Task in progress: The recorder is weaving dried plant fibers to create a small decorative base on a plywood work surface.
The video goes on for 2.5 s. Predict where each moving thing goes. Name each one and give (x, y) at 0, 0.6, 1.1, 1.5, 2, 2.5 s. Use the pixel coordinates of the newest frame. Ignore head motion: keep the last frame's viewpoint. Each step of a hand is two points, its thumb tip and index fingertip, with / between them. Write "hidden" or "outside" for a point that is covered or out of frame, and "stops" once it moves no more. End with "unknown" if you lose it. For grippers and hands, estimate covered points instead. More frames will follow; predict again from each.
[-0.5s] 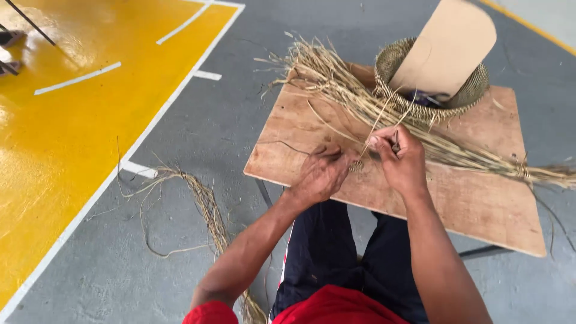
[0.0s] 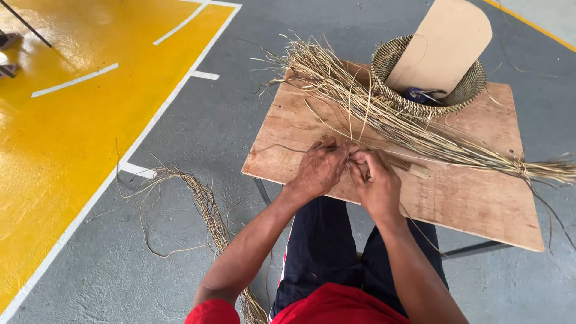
small woven fiber base: (350, 160) (351, 150) (332, 143) (349, 163) (352, 166) (353, 166)
long weaving fiber strand: (408, 216) (429, 249) (402, 214) (387, 193) (396, 186) (407, 176)
left hand: (347, 159)/(354, 147) (341, 143)/(349, 130) (323, 138)/(328, 114) (341, 162)/(350, 137) (343, 169)/(355, 136) (342, 171)/(351, 147)
right hand: (351, 166)/(355, 159) (379, 165)/(382, 160) unknown

